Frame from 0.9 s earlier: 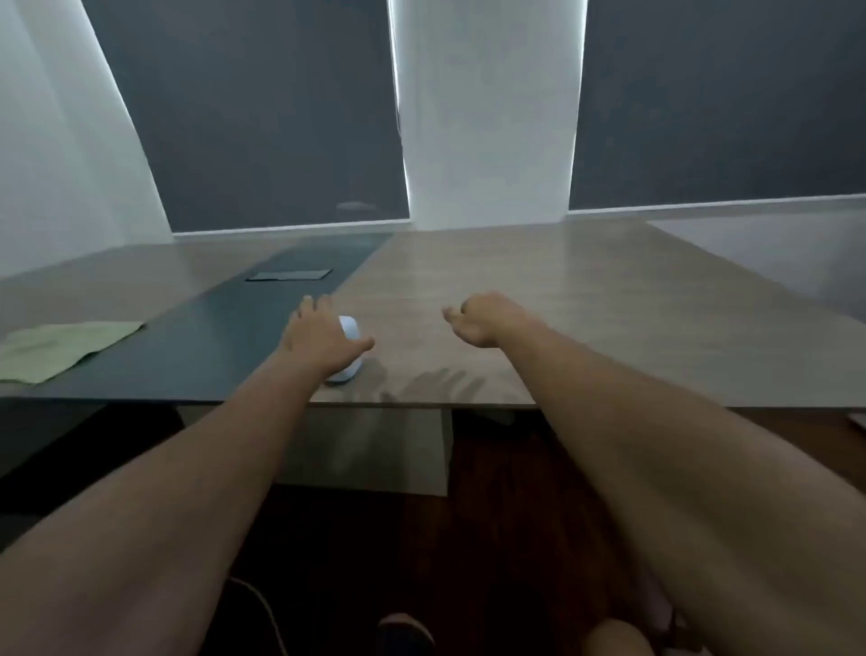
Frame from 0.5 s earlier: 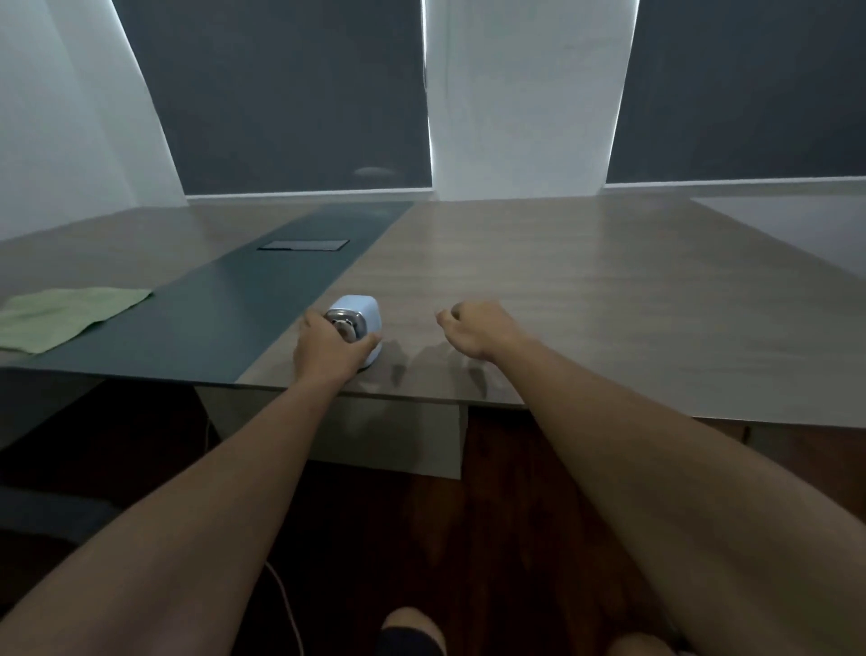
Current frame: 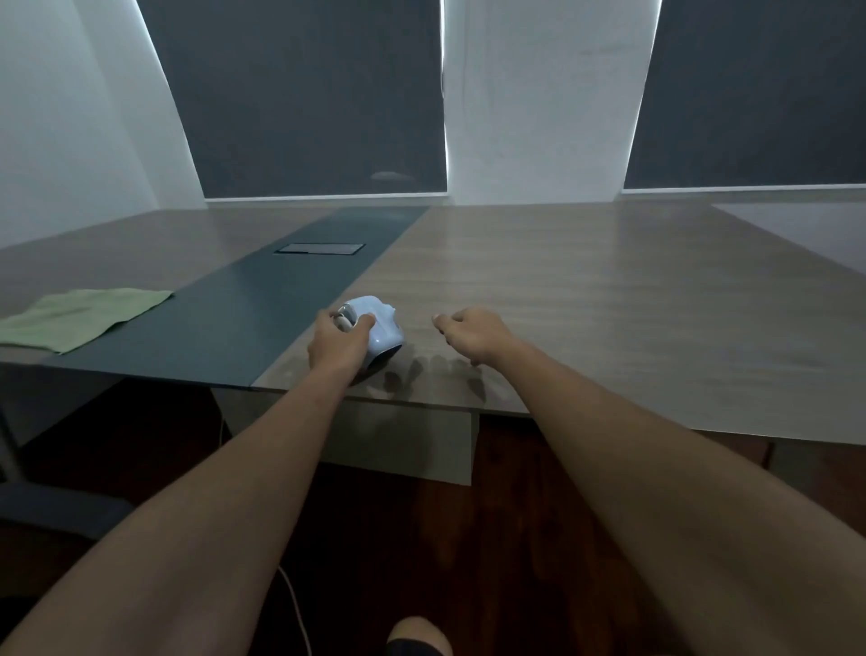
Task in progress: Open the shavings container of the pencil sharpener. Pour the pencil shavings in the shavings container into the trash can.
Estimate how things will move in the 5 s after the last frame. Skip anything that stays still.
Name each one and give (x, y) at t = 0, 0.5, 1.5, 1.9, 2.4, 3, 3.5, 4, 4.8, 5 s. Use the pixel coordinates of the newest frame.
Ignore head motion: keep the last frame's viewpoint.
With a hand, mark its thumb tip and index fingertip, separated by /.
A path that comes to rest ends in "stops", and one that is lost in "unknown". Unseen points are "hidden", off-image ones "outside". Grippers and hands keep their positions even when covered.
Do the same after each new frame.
light blue pencil sharpener: (371, 333) (418, 313) (497, 322) (497, 337) (491, 329) stops
translucent shavings container: hidden hidden (589, 345) (617, 348) (739, 331) outside outside outside outside outside
left hand: (370, 315)/(344, 314) (411, 297)/(409, 291) (520, 330)/(489, 294) (521, 356)/(482, 305) (632, 288)/(570, 264) outside outside outside outside outside
right hand: (437, 314)/(448, 348) (426, 291)/(432, 321) (592, 349)/(608, 330) (619, 349)/(646, 336) (745, 330)/(781, 322) outside outside outside outside outside

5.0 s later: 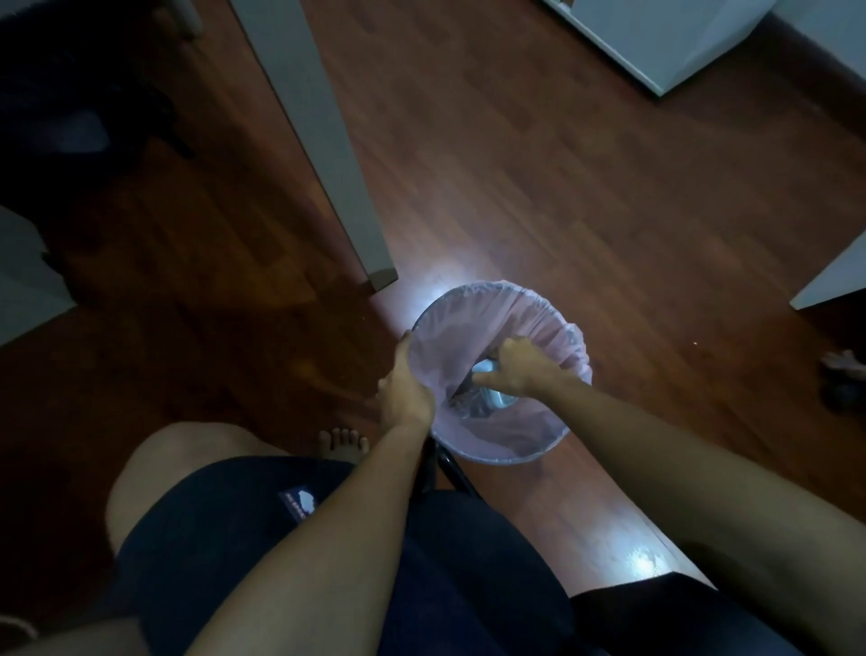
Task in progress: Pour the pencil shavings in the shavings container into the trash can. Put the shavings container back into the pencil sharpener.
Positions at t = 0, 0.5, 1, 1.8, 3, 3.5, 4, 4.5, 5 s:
translucent shavings container: (492, 384) (496, 377) (491, 294) hidden hidden hidden hidden hidden hidden
left hand: (410, 386)/(408, 334) (431, 364)/(413, 339) (420, 266)/(397, 247) unknown
right hand: (468, 375)/(483, 368) (472, 365)/(493, 365) (448, 262)/(502, 292) unknown

